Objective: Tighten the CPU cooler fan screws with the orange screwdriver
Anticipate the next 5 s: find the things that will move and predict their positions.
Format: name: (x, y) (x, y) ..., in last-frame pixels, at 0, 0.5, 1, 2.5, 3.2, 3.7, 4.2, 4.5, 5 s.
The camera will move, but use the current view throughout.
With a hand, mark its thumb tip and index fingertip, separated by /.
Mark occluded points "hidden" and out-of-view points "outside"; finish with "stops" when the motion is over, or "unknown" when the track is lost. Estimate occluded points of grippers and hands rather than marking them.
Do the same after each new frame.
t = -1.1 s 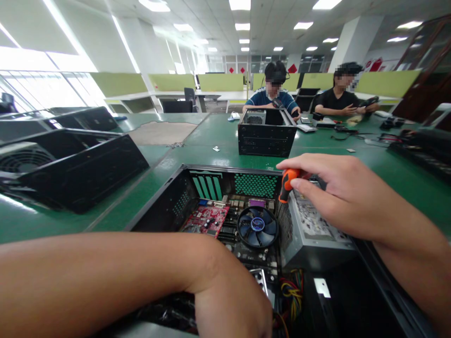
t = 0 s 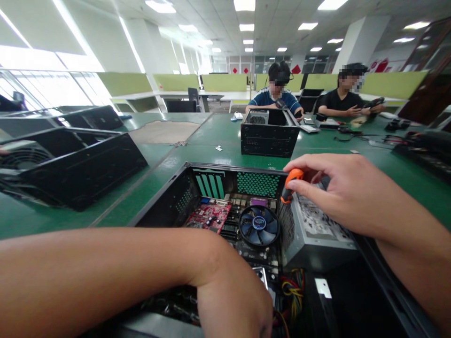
orange and black screwdriver: (288, 190) (285, 206) (279, 211) (279, 213) (275, 216) (289, 185) (286, 188) stops
left hand: outside outside outside outside outside outside outside/(245, 335) outside outside
right hand: (292, 182)/(284, 180) (299, 190)/(275, 180) (292, 198)/(267, 192) (291, 201)/(267, 196) (281, 208)/(267, 201) (295, 176)/(278, 165) (293, 179)/(277, 169) (292, 179)/(276, 170) (290, 179)/(284, 177)

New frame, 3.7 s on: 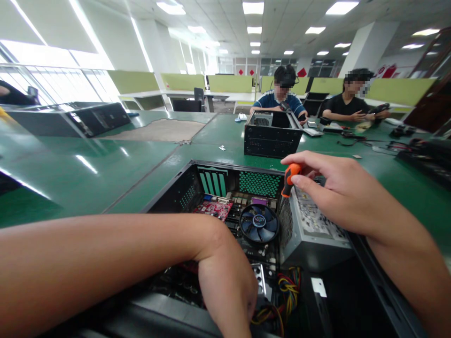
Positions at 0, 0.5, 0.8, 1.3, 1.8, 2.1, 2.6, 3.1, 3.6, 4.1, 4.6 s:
orange and black screwdriver: (288, 185) (286, 188) (286, 188) (288, 189) (289, 190) (287, 186) (281, 204) (279, 208) (277, 208) (278, 213) (277, 209)
left hand: outside/(220, 337) outside/(241, 322) outside outside outside outside outside/(223, 334) outside outside outside/(215, 327) outside/(198, 302)
right hand: (295, 176)/(279, 165) (292, 179)/(277, 170) (292, 179)/(277, 170) (289, 179)/(284, 177) (288, 182)/(288, 182) (294, 177)/(279, 166) (291, 192)/(272, 182) (292, 198)/(272, 189) (287, 196)/(269, 190) (277, 206)/(270, 200) (283, 200)/(266, 190)

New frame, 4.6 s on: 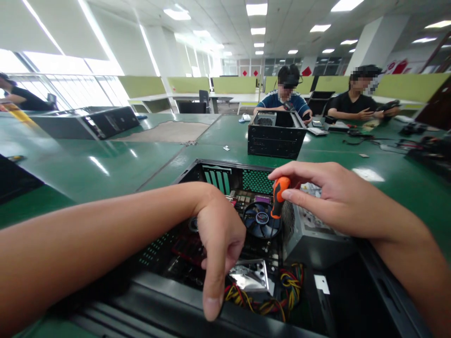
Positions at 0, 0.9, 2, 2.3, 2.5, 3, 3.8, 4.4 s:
orange and black screwdriver: (278, 203) (288, 186) (288, 186) (289, 187) (289, 185) (290, 187) (280, 205) (281, 204)
left hand: (194, 318)/(204, 284) (193, 323)/(204, 277) (190, 301)/(201, 300) (182, 304)/(197, 306) (184, 309)/(199, 292) (213, 299)/(200, 297) (192, 313)/(205, 262) (197, 315)/(205, 264)
right hand: (283, 194)/(268, 185) (293, 175)/(278, 168) (294, 176)/(278, 168) (289, 179)/(283, 175) (294, 176)/(279, 167) (291, 178)/(282, 174) (288, 199)/(270, 191) (285, 198)/(269, 189)

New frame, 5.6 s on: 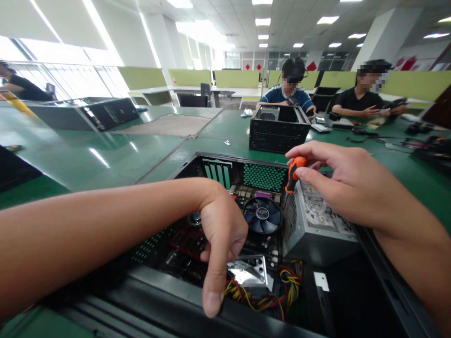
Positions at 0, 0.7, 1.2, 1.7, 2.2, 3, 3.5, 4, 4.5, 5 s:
orange and black screwdriver: (292, 179) (290, 181) (292, 179) (286, 196) (281, 201) (280, 208) (299, 169) (299, 173) (293, 184) (293, 183)
left hand: (191, 309)/(206, 260) (192, 310)/(203, 264) (195, 306)/(204, 264) (196, 312)/(202, 264) (191, 310)/(202, 265) (192, 312)/(204, 260) (180, 324)/(204, 256) (196, 315)/(203, 256) (192, 309)/(203, 257) (191, 311)/(205, 259)
right hand: (298, 169)/(285, 162) (295, 172)/(284, 166) (302, 167)/(285, 155) (296, 181)/(276, 171) (292, 188)/(268, 181) (283, 203)/(278, 199) (312, 161)/(295, 150) (312, 164)/(294, 158) (301, 173)/(283, 168) (295, 173)/(286, 170)

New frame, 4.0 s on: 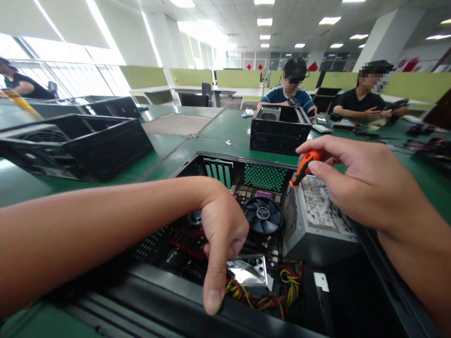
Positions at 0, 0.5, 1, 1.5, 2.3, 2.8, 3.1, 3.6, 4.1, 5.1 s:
orange and black screwdriver: (300, 173) (294, 184) (294, 183) (292, 181) (288, 198) (283, 201) (283, 200) (281, 201) (284, 211) (294, 178)
left hand: (197, 313)/(204, 255) (193, 307)/(204, 256) (192, 309)/(206, 257) (197, 305)/(206, 253) (187, 317)/(204, 259) (193, 311)/(205, 258) (198, 308)/(206, 258) stops
right hand: (313, 164)/(295, 158) (303, 173)/(284, 168) (296, 173)/(287, 170) (300, 170)/(281, 161) (296, 181)/(275, 174) (291, 189)/(271, 181) (292, 188)/(271, 181) (289, 192)/(270, 184) (279, 211)/(289, 203) (304, 172)/(290, 162)

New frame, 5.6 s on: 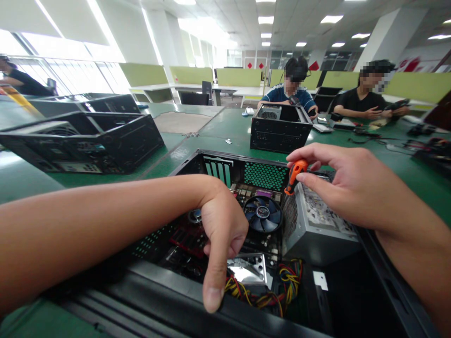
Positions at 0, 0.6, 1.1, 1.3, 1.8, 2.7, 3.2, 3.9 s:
orange and black screwdriver: (293, 180) (296, 185) (295, 178) (294, 178) (283, 199) (282, 205) (301, 170) (291, 182)
left hand: (189, 307)/(204, 254) (193, 307)/(207, 258) (193, 309)/(208, 255) (194, 310)/(211, 256) (193, 307)/(207, 255) (193, 307)/(211, 261) (197, 300)/(208, 256) (197, 302)/(206, 254)
right hand: (300, 176)/(286, 167) (287, 181)/(302, 177) (303, 172)/(287, 157) (304, 171)/(292, 153) (288, 192)/(277, 180) (285, 203)/(277, 194) (307, 160)/(293, 150) (296, 172)/(280, 164)

